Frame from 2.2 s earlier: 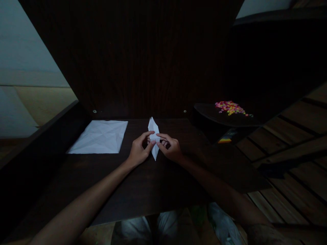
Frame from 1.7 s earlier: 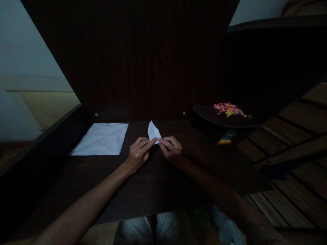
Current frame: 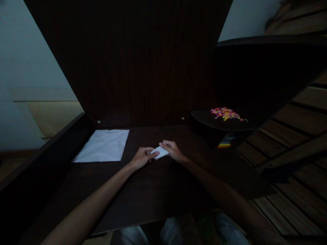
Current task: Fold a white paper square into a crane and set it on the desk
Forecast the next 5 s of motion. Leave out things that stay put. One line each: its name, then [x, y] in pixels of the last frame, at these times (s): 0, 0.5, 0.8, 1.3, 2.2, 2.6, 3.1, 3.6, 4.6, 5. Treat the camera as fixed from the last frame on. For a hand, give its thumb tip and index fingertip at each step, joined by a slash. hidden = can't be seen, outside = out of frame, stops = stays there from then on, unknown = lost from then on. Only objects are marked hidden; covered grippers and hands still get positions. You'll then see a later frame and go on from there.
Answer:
white folded paper crane: [160, 152] [157, 151] [156, 148] [155, 146] [154, 146] [153, 146] [154, 147] [155, 148] [156, 142] [155, 141]
left hand: [161, 153]/[158, 158] [158, 151]/[157, 153] [157, 149]/[156, 151] [154, 146]/[154, 145] [153, 147]/[153, 141] [151, 150]/[153, 141] [152, 150]/[153, 147] [152, 150]/[154, 148] [154, 150]/[146, 140] [159, 153]/[156, 148]
right hand: [159, 144]/[163, 150] [159, 144]/[160, 149] [158, 146]/[158, 147] [158, 148]/[156, 140] [157, 149]/[156, 143] [156, 151]/[155, 144] [156, 150]/[157, 148] [158, 150]/[159, 152] [157, 146]/[160, 146] [157, 147]/[160, 146]

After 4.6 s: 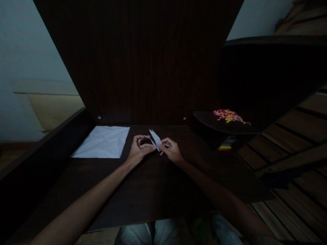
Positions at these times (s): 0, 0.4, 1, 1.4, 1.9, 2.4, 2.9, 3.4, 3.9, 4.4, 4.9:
white folded paper crane: [156, 141] [156, 140] [159, 143] [158, 147] [157, 147] [156, 153] [156, 156] [155, 157] [155, 159] [154, 162] [154, 163]
left hand: [155, 149]/[146, 138] [159, 152]/[156, 147] [158, 151]/[157, 140] [157, 148]/[156, 138] [159, 151]/[157, 148] [157, 148]/[155, 151] [158, 149]/[157, 153] [159, 152]/[158, 153] [159, 152]/[160, 153] [161, 156]/[161, 157] [161, 157]/[160, 158]
right hand: [158, 145]/[160, 145] [157, 146]/[160, 146] [157, 151]/[156, 151] [159, 151]/[158, 153] [157, 147]/[159, 152] [156, 149]/[158, 155] [159, 146]/[160, 154] [158, 147]/[161, 154] [159, 148]/[157, 147] [160, 150]/[158, 150] [158, 149]/[157, 151]

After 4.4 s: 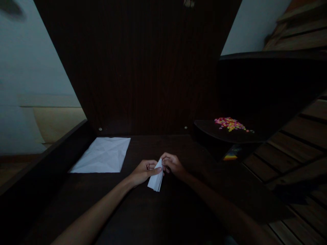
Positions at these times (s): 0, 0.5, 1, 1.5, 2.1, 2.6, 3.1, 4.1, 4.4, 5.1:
white folded paper crane: [156, 176] [156, 178] [156, 177] [156, 176] [157, 173] [156, 171] [157, 171] [158, 166] [156, 162] [158, 153]
left hand: [163, 170]/[164, 171] [163, 171]/[162, 171] [163, 171]/[161, 170] [163, 175]/[162, 169] [164, 172]/[162, 169] [163, 168]/[160, 168] [164, 167]/[161, 168] [164, 168]/[162, 167] [162, 165]/[160, 164] [159, 161]/[159, 159]
right hand: [162, 162]/[160, 162] [160, 162]/[159, 163] [157, 162]/[160, 165] [158, 160]/[162, 163] [159, 158]/[162, 162] [157, 161]/[161, 164] [159, 158]/[161, 164] [162, 155]/[163, 159] [159, 160]/[161, 162] [158, 160]/[160, 159]

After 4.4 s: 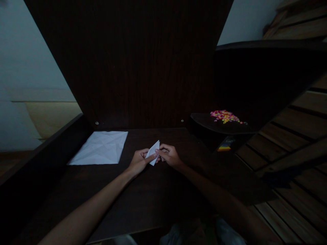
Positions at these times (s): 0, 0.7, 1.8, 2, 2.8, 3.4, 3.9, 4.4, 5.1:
white folded paper crane: [153, 153] [155, 145] [155, 144] [155, 143] [155, 147] [155, 150] [155, 144] stops
left hand: [159, 155]/[157, 155] [156, 152]/[156, 151] [154, 153]/[151, 143] [154, 154]/[151, 146] [148, 146]/[152, 148] [153, 153]/[152, 151] [153, 151]/[151, 146] [154, 152]/[151, 147] [155, 154]/[152, 149]
right hand: [156, 151]/[158, 153] [155, 151]/[156, 151] [159, 146]/[158, 149] [158, 146]/[158, 149] [157, 150]/[158, 149] [158, 151]/[158, 148] [158, 148]/[158, 147] [157, 149]/[157, 146] [156, 152]/[156, 150]

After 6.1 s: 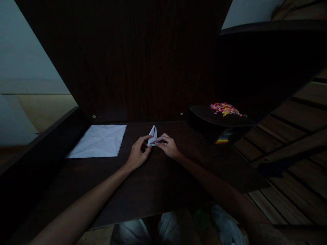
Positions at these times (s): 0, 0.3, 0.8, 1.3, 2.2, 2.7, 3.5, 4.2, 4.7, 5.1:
white folded paper crane: [153, 137] [153, 139] [154, 139] [153, 141] [154, 144] [152, 142] [155, 146] [156, 149] stops
left hand: [152, 146]/[153, 137] [152, 147]/[153, 134] [153, 146]/[151, 135] [152, 145]/[151, 138] [155, 148]/[153, 139] [153, 146]/[152, 139] [154, 146]/[152, 137] [152, 147]/[152, 136] [153, 151]/[148, 144] [153, 151]/[154, 147]
right hand: [155, 143]/[155, 143] [154, 148]/[154, 145] [155, 141]/[159, 140] [158, 140]/[158, 142] [157, 142]/[160, 134] [153, 147]/[156, 149] [156, 143]/[155, 144] [156, 145]/[155, 147] stops

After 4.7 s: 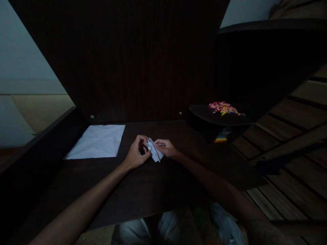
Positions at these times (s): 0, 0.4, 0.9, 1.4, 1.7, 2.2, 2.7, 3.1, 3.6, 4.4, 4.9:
white folded paper crane: [155, 150] [155, 150] [154, 148] [155, 146] [156, 145] [156, 145] [155, 145] [154, 146] [155, 146] [150, 142] [152, 144]
left hand: [152, 151]/[147, 144] [152, 151]/[153, 147] [152, 149]/[151, 148] [152, 147]/[151, 144] [149, 142]/[149, 145] [150, 142]/[150, 141] [149, 147]/[152, 143] [151, 145]/[152, 144] [151, 146]/[152, 144] [150, 145]/[148, 140] [149, 143]/[148, 141]
right hand: [154, 146]/[153, 148] [153, 146]/[153, 148] [154, 144]/[153, 146] [155, 142]/[154, 144] [157, 140]/[155, 141] [157, 139]/[156, 141] [156, 140]/[154, 141] [155, 142]/[153, 144] [155, 141]/[153, 143] [150, 149]/[150, 138] [153, 145]/[150, 138]

